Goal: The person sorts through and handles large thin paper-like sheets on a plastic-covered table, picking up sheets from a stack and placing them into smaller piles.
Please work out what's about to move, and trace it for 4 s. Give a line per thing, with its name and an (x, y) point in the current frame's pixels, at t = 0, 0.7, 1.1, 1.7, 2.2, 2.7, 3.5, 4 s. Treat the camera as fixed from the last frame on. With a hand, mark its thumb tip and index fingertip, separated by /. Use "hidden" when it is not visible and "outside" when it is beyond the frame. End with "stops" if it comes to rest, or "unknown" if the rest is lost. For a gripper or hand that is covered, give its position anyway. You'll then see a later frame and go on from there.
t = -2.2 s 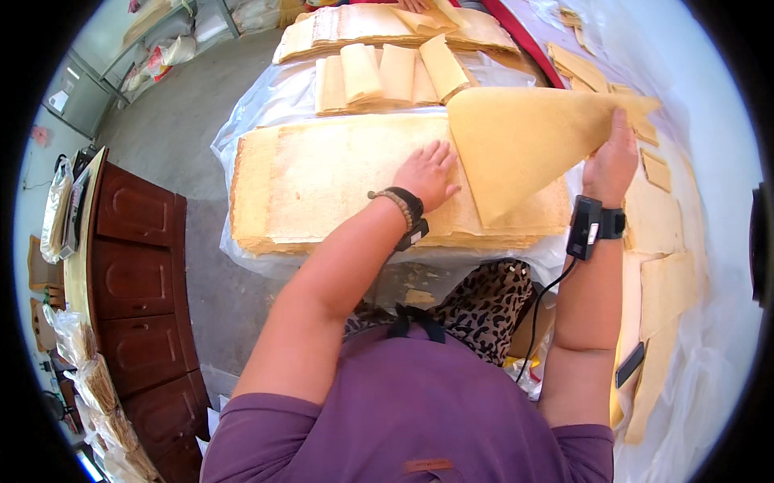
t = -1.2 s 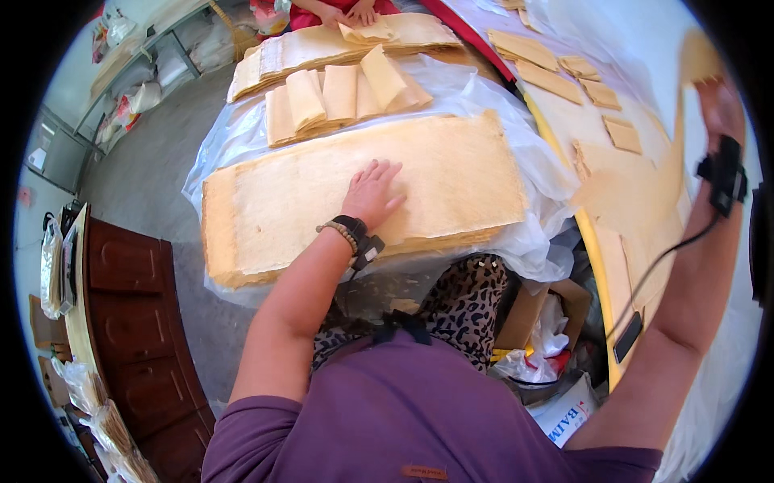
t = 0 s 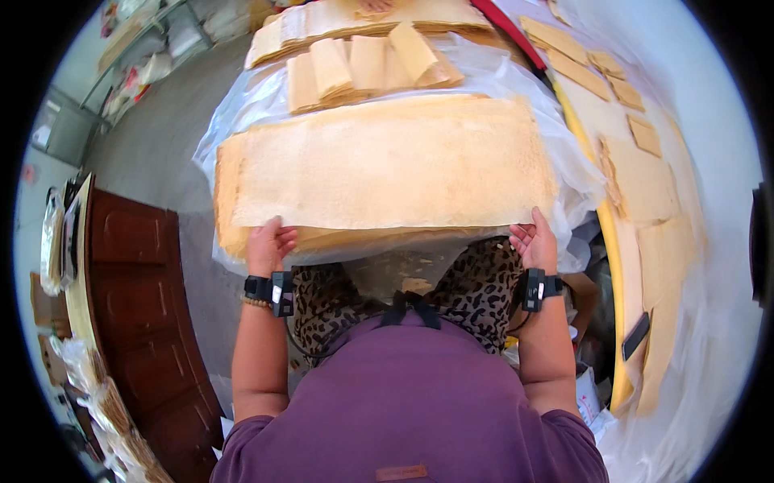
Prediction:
thin tan sheet: (393, 165) (339, 167) (317, 181) (322, 178) (391, 183) (443, 179) (446, 162) (447, 182)
left hand: (277, 212)/(280, 220) (288, 212)/(300, 214) (294, 208)/(311, 218) (288, 214)/(299, 217) (350, 269)/(366, 266) (337, 221)/(370, 196) (390, 178)/(377, 158) (383, 193)/(382, 188)
right hand: (536, 206)/(527, 213) (335, 192)/(331, 181) (307, 219)/(307, 189) (354, 179)/(359, 144) (435, 220)/(411, 211) (481, 228)/(472, 215) (468, 196)/(477, 164) (494, 200)/(494, 194)

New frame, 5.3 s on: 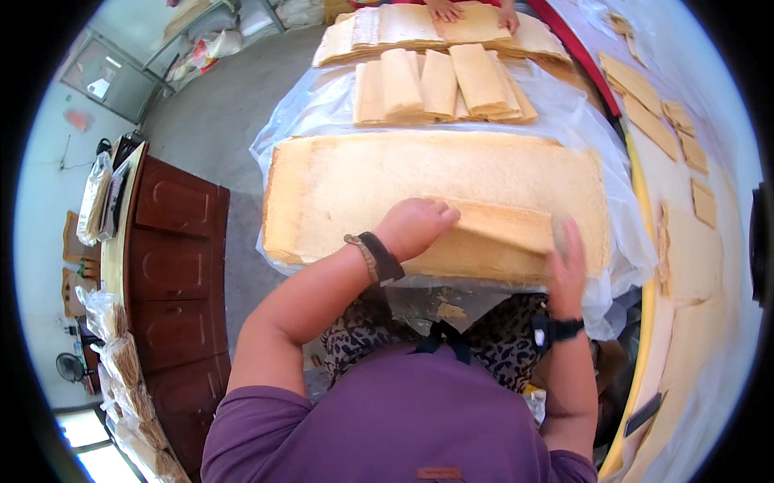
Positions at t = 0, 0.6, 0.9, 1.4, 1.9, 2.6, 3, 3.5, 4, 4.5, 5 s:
thin tan sheet: (493, 225) (355, 88) stops
thin tan sheet: hidden (468, 210) (468, 210) (454, 199) (450, 199) (454, 198) (457, 196) (458, 199) (450, 192) (438, 197) (456, 209)
thin tan sheet: hidden hidden hidden hidden hidden hidden hidden (595, 238) (591, 230) (588, 224) (572, 218)
left hand: (443, 229)/(453, 208) (377, 125)/(372, 123) (457, 165)/(458, 148) (564, 252)/(558, 249) (565, 249)/(560, 247) (570, 248)/(568, 244) (577, 235)/(568, 232) (545, 228)/(544, 220) (563, 287)/(566, 269) (555, 212)/(543, 217) (468, 185)/(471, 197)
right hand: (552, 253)/(566, 226) (582, 313)/(583, 303) (594, 294)/(588, 284) (610, 263)/(594, 248) (600, 244)/(588, 240) (579, 252)/(578, 244) (587, 247)/(578, 247) (598, 248)/(601, 241) (594, 205)/(595, 186) (592, 201)/(590, 203) (609, 200)/(614, 204)

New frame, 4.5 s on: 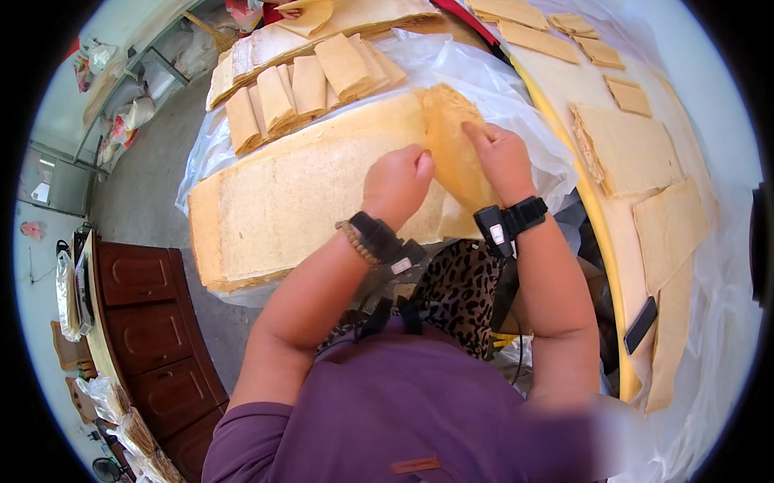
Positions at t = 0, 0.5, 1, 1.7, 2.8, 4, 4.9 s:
thin tan sheet: (339, 187) (362, 192) (355, 193) (316, 204) (322, 197) (128, 255) (336, 201)
thin tan sheet: (466, 151) (460, 154) (468, 163) (409, 183) (409, 183) (315, 206) (359, 205)
left hand: (424, 153)/(420, 164) (339, 166)/(350, 175) (336, 152)/(337, 156) (244, 205)/(233, 191) (342, 229)/(336, 206) (72, 274)/(77, 261) (309, 269)/(317, 249)
right hand: (466, 128)/(471, 131) (494, 121)/(506, 123) (429, 165)/(433, 141) (376, 191)/(371, 160) (360, 180)/(359, 192) (356, 201)/(359, 165) (380, 171)/(393, 178)

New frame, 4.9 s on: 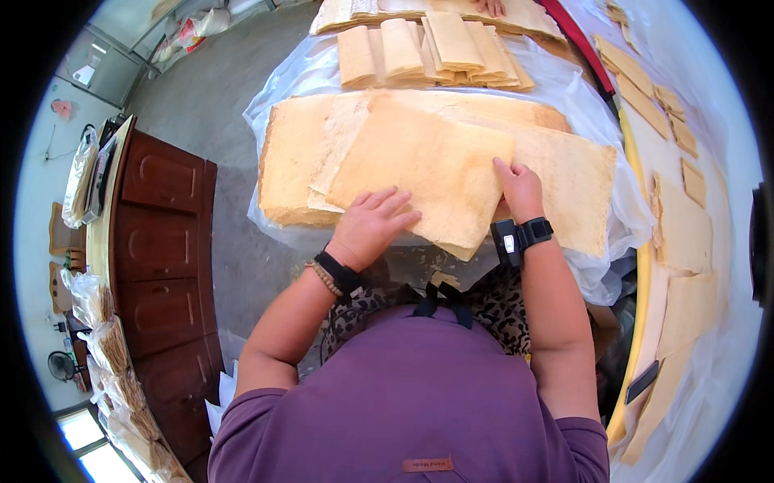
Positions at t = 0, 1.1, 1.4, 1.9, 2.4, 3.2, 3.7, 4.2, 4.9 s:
thin tan sheet: (417, 171) (448, 169) (460, 183) (492, 168) (495, 163) (478, 186) (478, 183) (475, 184) (462, 53)
left hand: (398, 229)/(416, 212) (371, 221)/(375, 234) (452, 294)/(461, 295) (427, 202)/(440, 190) (445, 158)/(432, 142) (418, 192)/(420, 187) (429, 154)/(414, 147) (457, 214)/(462, 170) (400, 66)/(402, 65)
right hand: (493, 162)/(497, 172) (464, 233)/(475, 194) (488, 244)/(478, 226) (527, 222)/(526, 215) (532, 197)/(541, 203) (529, 221)/(529, 207) (528, 181)/(542, 187) (493, 203)/(507, 166) (576, 271)/(568, 262)

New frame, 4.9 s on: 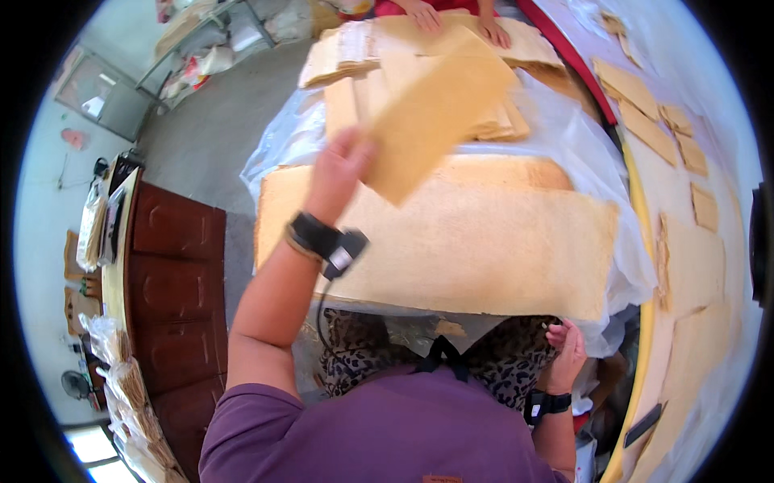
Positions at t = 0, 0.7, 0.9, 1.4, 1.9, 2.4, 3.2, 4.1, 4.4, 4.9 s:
thin tan sheet: (438, 115) (355, 107) stops
thin tan sheet: (453, 248) (461, 251) (450, 270) (369, 262) (356, 252) (387, 242) (402, 260) (418, 238) (426, 226) (434, 225)
left hand: (371, 143)/(374, 137) (407, 299)/(424, 273) (389, 291)/(402, 266) (337, 279)/(332, 263) (312, 260)/(302, 243) (325, 261)/(325, 259) (343, 316)/(361, 313) (320, 300)/(325, 278) (367, 259)/(370, 251) (378, 219)/(370, 224)
right hand: (571, 328)/(565, 317) (598, 287)/(595, 283) (617, 272)/(615, 261) (341, 242)/(338, 224) (332, 270)/(334, 244) (434, 230)/(446, 196) (435, 253)/(449, 250) (483, 279)/(459, 269) (485, 256)/(482, 251) (480, 227)/(497, 213)

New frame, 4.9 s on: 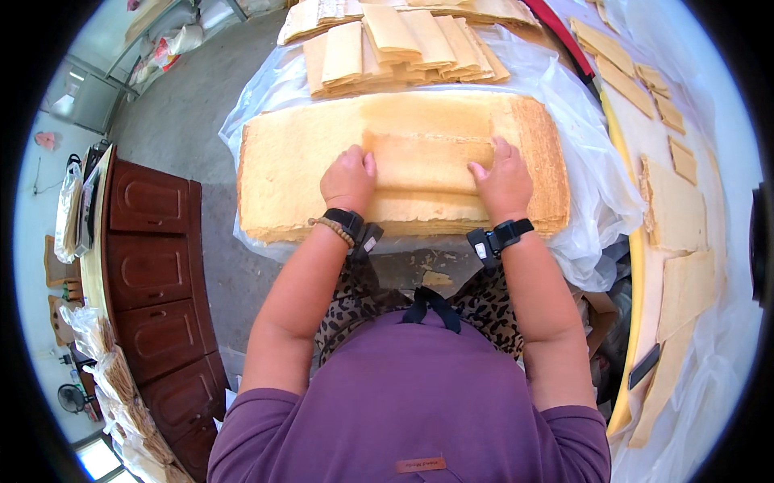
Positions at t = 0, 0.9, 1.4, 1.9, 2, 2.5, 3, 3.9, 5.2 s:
thin tan sheet: (428, 155) (427, 184) (431, 177) (424, 181) (421, 181) (321, 9) (349, 51) stops
left hand: (368, 154)/(359, 160) (364, 178)/(362, 183) (422, 187)/(409, 147) (389, 203)/(391, 166) (380, 193)/(386, 167) (306, 46)/(310, 46) (367, 112)/(366, 100) (426, 209)/(442, 176) (428, 210)/(446, 178)
right hand: (473, 159)/(488, 146) (486, 181)/(492, 189) (484, 162)/(498, 175) (451, 206)/(465, 159) (459, 206)/(473, 158) (566, 265)/(569, 253) (544, 266)/(541, 256) (643, 392)/(656, 389) (648, 291)/(663, 281)

